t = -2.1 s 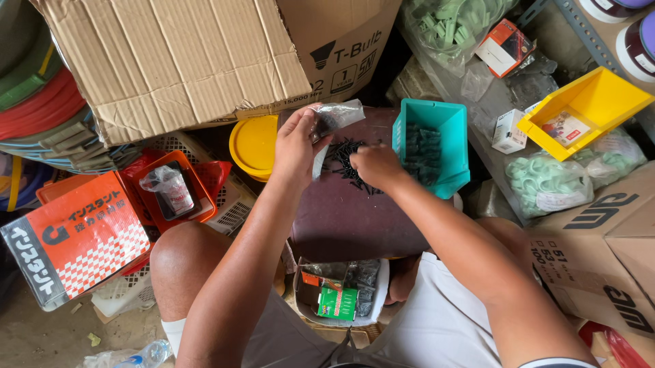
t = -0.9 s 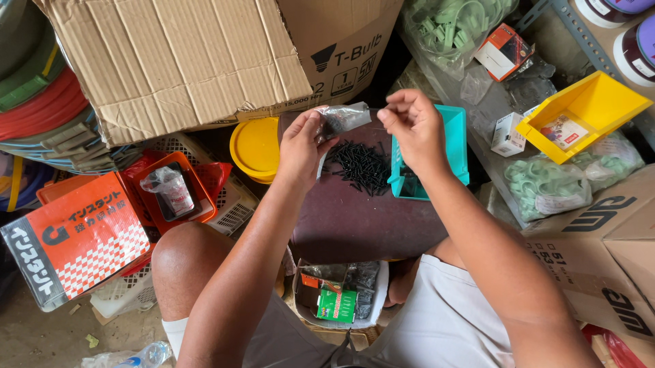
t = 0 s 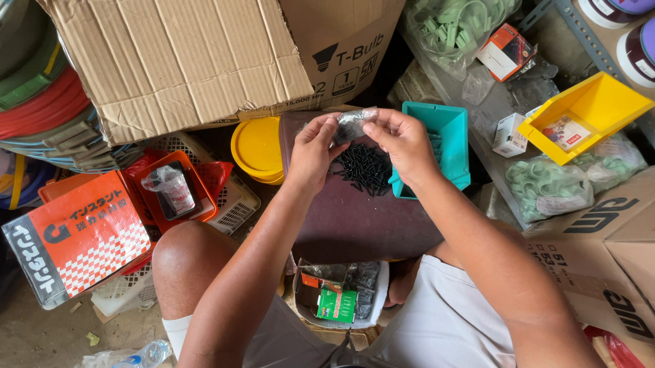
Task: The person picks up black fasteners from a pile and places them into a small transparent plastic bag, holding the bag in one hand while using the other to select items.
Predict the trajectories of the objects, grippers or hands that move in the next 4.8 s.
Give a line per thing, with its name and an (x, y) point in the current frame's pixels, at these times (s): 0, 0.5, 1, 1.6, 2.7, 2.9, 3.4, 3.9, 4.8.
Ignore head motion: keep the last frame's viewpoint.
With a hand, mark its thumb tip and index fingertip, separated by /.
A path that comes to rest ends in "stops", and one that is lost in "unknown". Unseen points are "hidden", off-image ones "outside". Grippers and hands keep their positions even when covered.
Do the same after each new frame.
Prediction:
left hand: (331, 120)/(339, 113) (349, 130)/(348, 118) (352, 131)/(349, 115) (354, 134)/(352, 119) (361, 132)/(351, 111) (362, 134)/(353, 117) (359, 128)/(355, 119) (351, 122)/(349, 129) (339, 116)/(348, 114)
right hand: (365, 127)/(366, 112) (363, 129)/(362, 119) (381, 128)/(375, 120) (368, 135)/(360, 124) (384, 117)/(388, 114) (380, 117)/(383, 115) (376, 121)/(379, 118) (364, 128)/(368, 128) (365, 130)/(366, 128)

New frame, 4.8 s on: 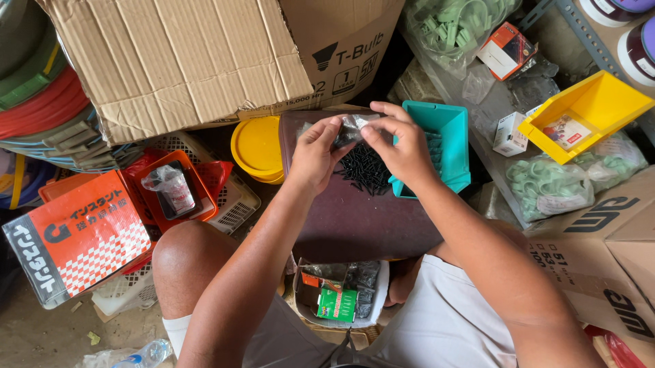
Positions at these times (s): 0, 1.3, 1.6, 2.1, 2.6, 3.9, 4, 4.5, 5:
small clear plastic bag of black fasteners: (351, 128) (335, 116) (336, 114) (339, 115) (342, 120) (336, 118) stops
left hand: (338, 115)/(348, 113) (309, 104)/(321, 100) (310, 101)/(322, 98) (310, 102)/(324, 100) (320, 107)/(331, 105) (311, 104)/(322, 101) stops
right hand: (365, 129)/(366, 128) (349, 184)/(350, 187) (349, 174)/(350, 175) (397, 104)/(398, 95) (382, 110)/(368, 104) (360, 168)/(360, 170) (358, 175)/(358, 179) (352, 167)/(353, 168) (402, 104)/(394, 89)

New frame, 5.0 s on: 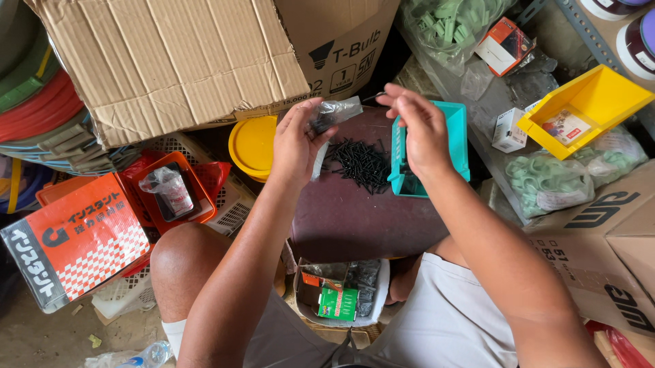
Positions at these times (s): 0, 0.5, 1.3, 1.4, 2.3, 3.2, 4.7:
small clear plastic bag of black fasteners: (334, 114) (335, 120) (331, 114) (332, 114) (331, 113) (342, 122) (363, 130)
left hand: (309, 103)/(320, 98) (317, 109)/(330, 104) (306, 105)/(318, 98) (306, 106)/(317, 99) (304, 105)/(315, 99) (322, 112)/(335, 106) (363, 127)/(359, 121)
right hand: (399, 101)/(391, 86) (361, 123)/(346, 110) (356, 145)/(355, 142) (355, 165)/(355, 167) (368, 115)/(368, 106) (361, 125)/(354, 110) (369, 124)/(369, 118)

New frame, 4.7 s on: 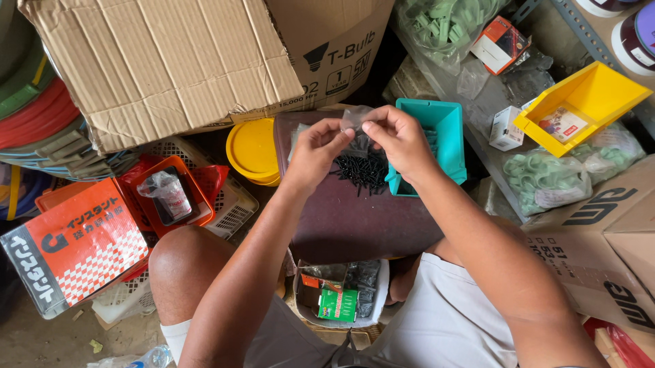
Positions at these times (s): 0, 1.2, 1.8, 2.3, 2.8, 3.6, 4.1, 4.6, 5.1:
small clear plastic bag of black fasteners: (355, 131) (425, 172) (422, 177) (422, 177) hidden hidden hidden hidden hidden
small clear plastic bag: hidden (319, 149) (319, 149) (319, 149) (319, 149) (312, 147) (313, 142) (341, 122) (368, 131)
left hand: (357, 128)/(354, 122) (430, 219)/(446, 206) (422, 247)/(436, 233) (372, 175)/(367, 172) (309, 159)/(288, 157) (286, 155)/(280, 145) (287, 144)/(287, 138) (322, 130)/(323, 125) (333, 126)/(337, 131)
right hand: (364, 125)/(364, 119) (428, 174)/(426, 170) (428, 172)/(429, 178) (416, 138)/(422, 132) (350, 196)/(353, 189) (355, 185)/(353, 186) (352, 178)/(343, 174) (364, 143)/(362, 139) (385, 117)/(384, 110)

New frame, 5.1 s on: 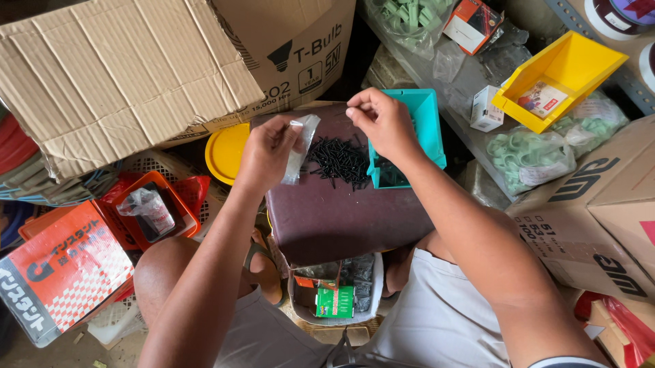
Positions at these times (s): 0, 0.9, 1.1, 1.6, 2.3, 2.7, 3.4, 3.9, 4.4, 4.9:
small clear plastic bag: (302, 134) (314, 138) (307, 139) (304, 124) (302, 124) (284, 111) (275, 109) (277, 111) (281, 116) (281, 122)
left hand: (297, 127)/(303, 131) (323, 131)/(318, 132) (324, 134)/(318, 133) (298, 125)/(310, 113) (296, 120)/(306, 116) (276, 109)/(284, 109) (273, 108)/(279, 109) (275, 107)/(280, 110) (283, 111)/(288, 113) (288, 114)/(296, 111)
right hand: (353, 111)/(351, 104) (336, 123)/(334, 116) (328, 129)/(326, 125) (328, 129)/(327, 125) (334, 128)/(334, 132) (337, 147)/(339, 149) (330, 146)/(327, 147) (344, 102)/(346, 96) (332, 112)/(324, 108) (318, 142)/(311, 130)

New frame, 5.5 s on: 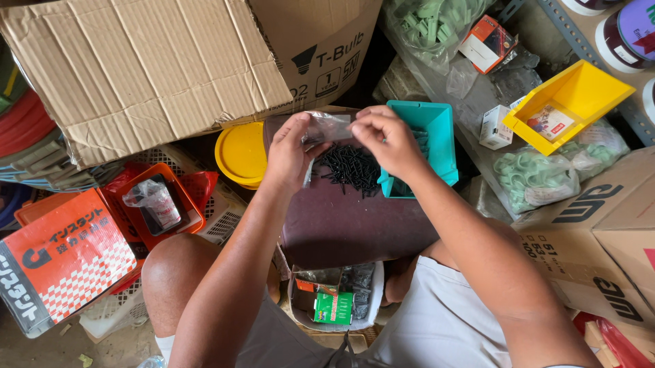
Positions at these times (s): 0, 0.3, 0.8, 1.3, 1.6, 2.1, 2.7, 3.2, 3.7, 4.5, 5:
left hand: (305, 115)/(314, 115) (297, 111)/(302, 113) (297, 114)/(304, 116) (294, 111)/(300, 112) (302, 115)/(307, 116) (312, 121)/(321, 118) (310, 117)/(320, 113) (296, 115)/(305, 110) (294, 113)/(301, 108) (306, 120)/(313, 118) (311, 122)/(318, 119)
right hand: (354, 130)/(352, 127) (346, 166)/(347, 168) (335, 183)/(331, 177) (351, 126)/(350, 119) (361, 115)/(364, 108) (331, 147)/(323, 128) (336, 148)/(334, 136) (342, 160)/(343, 163) (343, 177)/(344, 179) (354, 126)/(351, 117) (333, 150)/(331, 125)

